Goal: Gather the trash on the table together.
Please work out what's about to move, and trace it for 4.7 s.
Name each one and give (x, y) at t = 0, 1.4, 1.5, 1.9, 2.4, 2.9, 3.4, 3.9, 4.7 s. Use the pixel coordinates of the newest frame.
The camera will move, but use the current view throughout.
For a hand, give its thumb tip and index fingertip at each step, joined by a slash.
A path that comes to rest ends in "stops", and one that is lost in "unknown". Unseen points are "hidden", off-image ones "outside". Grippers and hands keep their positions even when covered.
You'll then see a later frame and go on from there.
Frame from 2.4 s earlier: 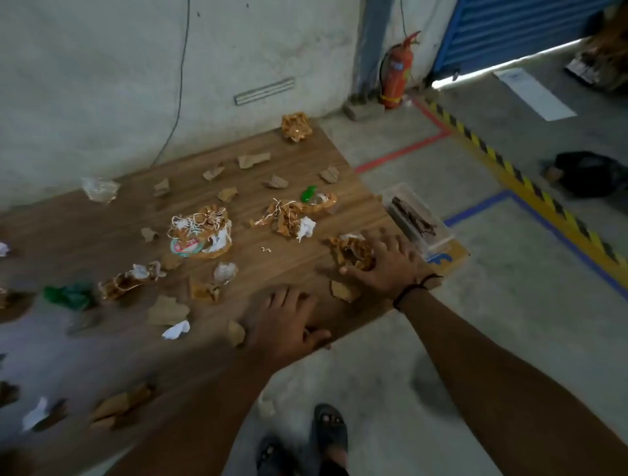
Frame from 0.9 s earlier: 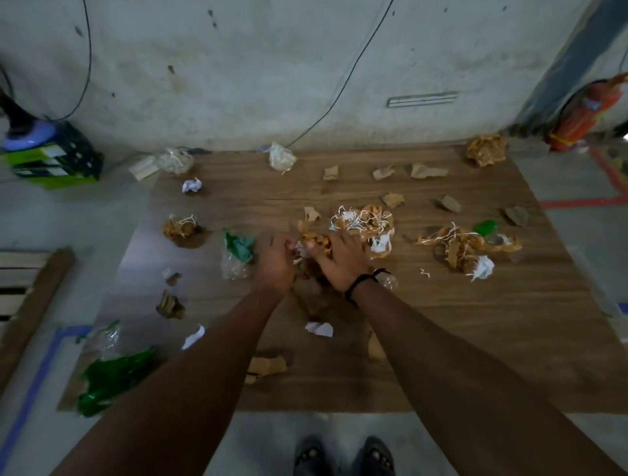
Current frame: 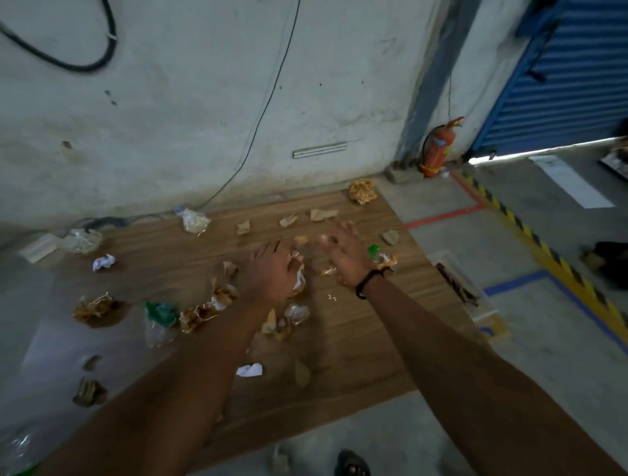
crumpled brown tape ball: (362, 191) (362, 191) (362, 191) (362, 191) (362, 191) (362, 191) (363, 190) (347, 198) (239, 263)
tape tangle with green and white scraps: (381, 258) (347, 253) (329, 243) (234, 281) (234, 293) hidden hidden hidden hidden
long cardboard scrap: (323, 214) (323, 214) (323, 214) (323, 214) (323, 214) (323, 214) (329, 212) (317, 217) (214, 285)
left hand: (297, 256)/(293, 243) (351, 259)/(342, 252) (329, 253)/(321, 241) (243, 281)/(215, 270) (242, 307)/(198, 275) (327, 230)/(296, 203) (344, 205)/(322, 193) (318, 210)/(309, 210) (215, 278)/(205, 279)
right hand: (318, 233)/(322, 217) (357, 253)/(356, 248) (339, 237)/(339, 233) (234, 269)/(245, 263) (241, 274)/(241, 256) (338, 212)/(348, 197) (355, 199)/(361, 177) (348, 204)/(344, 197) (238, 273)/(233, 259)

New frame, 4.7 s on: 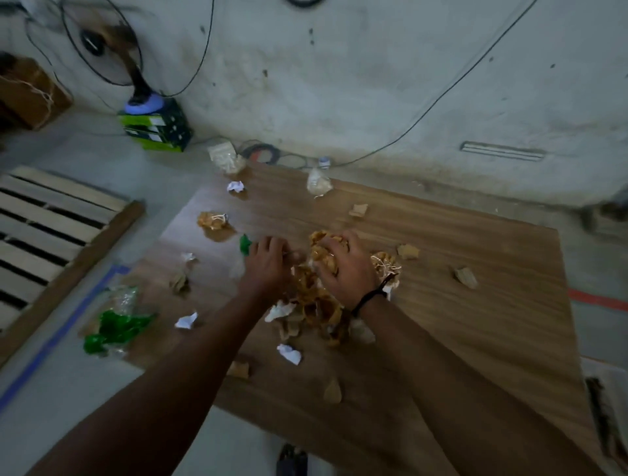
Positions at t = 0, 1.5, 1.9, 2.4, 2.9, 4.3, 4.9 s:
green plastic bag: (116, 330) (116, 330) (116, 330) (116, 330) (116, 330) (153, 313) (331, 305)
tan cardboard scrap: (408, 251) hidden (423, 245) (314, 254) (282, 279) hidden hidden
corrugated cardboard scrap: (465, 278) (456, 276) (458, 268) (356, 259) (309, 284) hidden hidden
folded cardboard piece: (238, 370) (238, 370) (238, 370) (238, 370) (238, 370) (199, 352) (366, 293)
left hand: (294, 254)/(287, 249) (413, 252)/(415, 254) (428, 250)/(428, 236) (307, 263)/(313, 247) (272, 289)/(281, 273) (144, 322)/(153, 302) (329, 309)/(338, 273)
right hand: (315, 262)/(320, 244) (461, 270)/(460, 252) (463, 266)/(466, 256) (350, 261)/(357, 250) (310, 268)/(318, 263) (210, 354)/(211, 330) (359, 296)/(374, 272)

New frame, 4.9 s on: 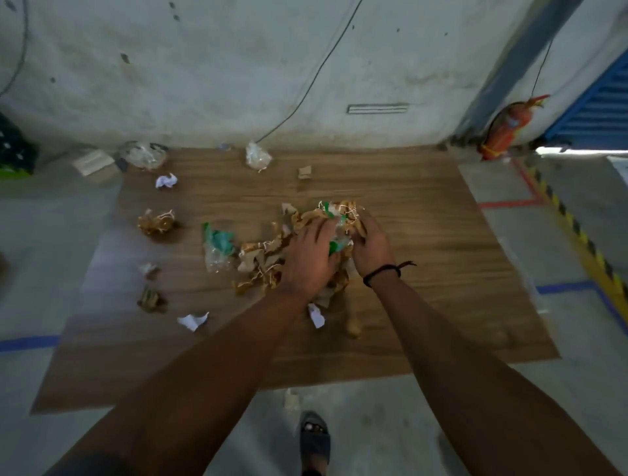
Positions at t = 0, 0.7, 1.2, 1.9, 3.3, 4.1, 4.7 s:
left hand: (336, 250)/(334, 216) (349, 241)/(344, 207) (178, 221)/(163, 202) (164, 267)/(157, 273) (307, 188)/(308, 194) (187, 155)/(166, 132) (175, 164)/(168, 161)
right hand: (354, 233)/(358, 210) (354, 217)/(353, 202) (220, 190)/(236, 159) (149, 242)/(149, 220) (336, 191)/(336, 179) (228, 156)/(240, 131) (250, 165)/(249, 157)

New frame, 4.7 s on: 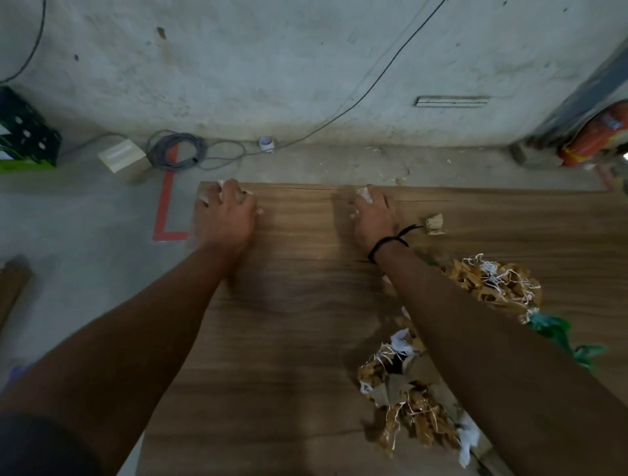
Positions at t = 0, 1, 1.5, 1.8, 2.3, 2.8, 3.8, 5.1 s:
clear plastic wad: (364, 196) (575, 328) (581, 337) (584, 342) (589, 350) stops
clear plastic wad: (222, 190) (560, 352) (543, 357) (532, 359) (514, 364) stops
left hand: (258, 209)/(245, 201) (565, 350)/(552, 311) (590, 402)/(535, 325) outside/(586, 295) (398, 272)/(393, 247) (394, 273)/(399, 259) (518, 412)/(542, 361) (446, 425)/(398, 350)
right hand: (357, 210)/(352, 196) (579, 345)/(588, 296) (577, 373)/(536, 321) outside/(612, 293) (456, 224)/(446, 199) (449, 230)/(447, 218) (533, 418)/(538, 353) (597, 433)/(580, 370)

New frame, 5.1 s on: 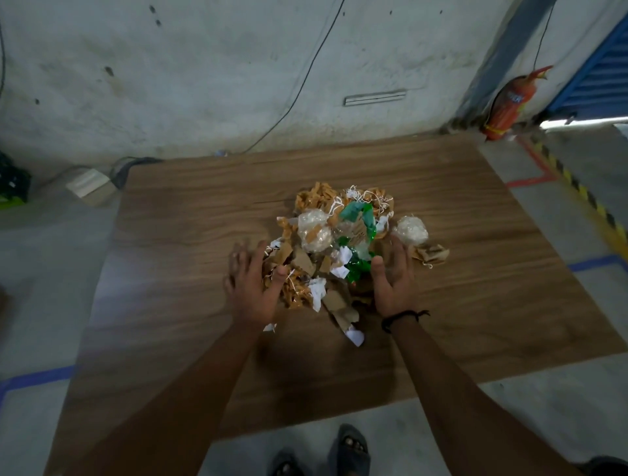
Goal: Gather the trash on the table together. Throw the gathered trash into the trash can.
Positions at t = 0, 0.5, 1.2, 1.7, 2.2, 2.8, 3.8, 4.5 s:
green plastic bag: (357, 263) (360, 242) (365, 245) (358, 214) (383, 190) (430, 124) outside hidden
clear plastic wad: (314, 229) (314, 229) (318, 208) (336, 206) (353, 172) (396, 97) outside hidden
left hand: (280, 264)/(264, 238) (308, 236)/(302, 223) (294, 204)/(292, 186) (331, 208)/(332, 196) (360, 184)/(333, 163) (392, 113)/(378, 89) outside outside
right hand: (378, 253)/(394, 234) (345, 233)/(348, 226) (379, 203)/(373, 190) (349, 202)/(342, 195) (366, 177)/(370, 167) (404, 106)/(412, 86) outside unknown

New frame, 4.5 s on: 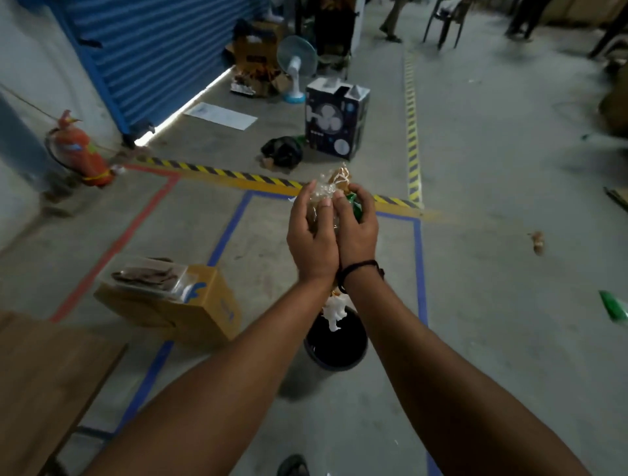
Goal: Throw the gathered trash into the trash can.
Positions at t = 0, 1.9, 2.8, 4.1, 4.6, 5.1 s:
left hand: (324, 199)/(315, 181) (323, 303)/(340, 308) (304, 266)/(316, 263) unknown
right hand: (339, 195)/(344, 187) (347, 318)/(345, 321) (335, 271)/(328, 266) outside outside outside

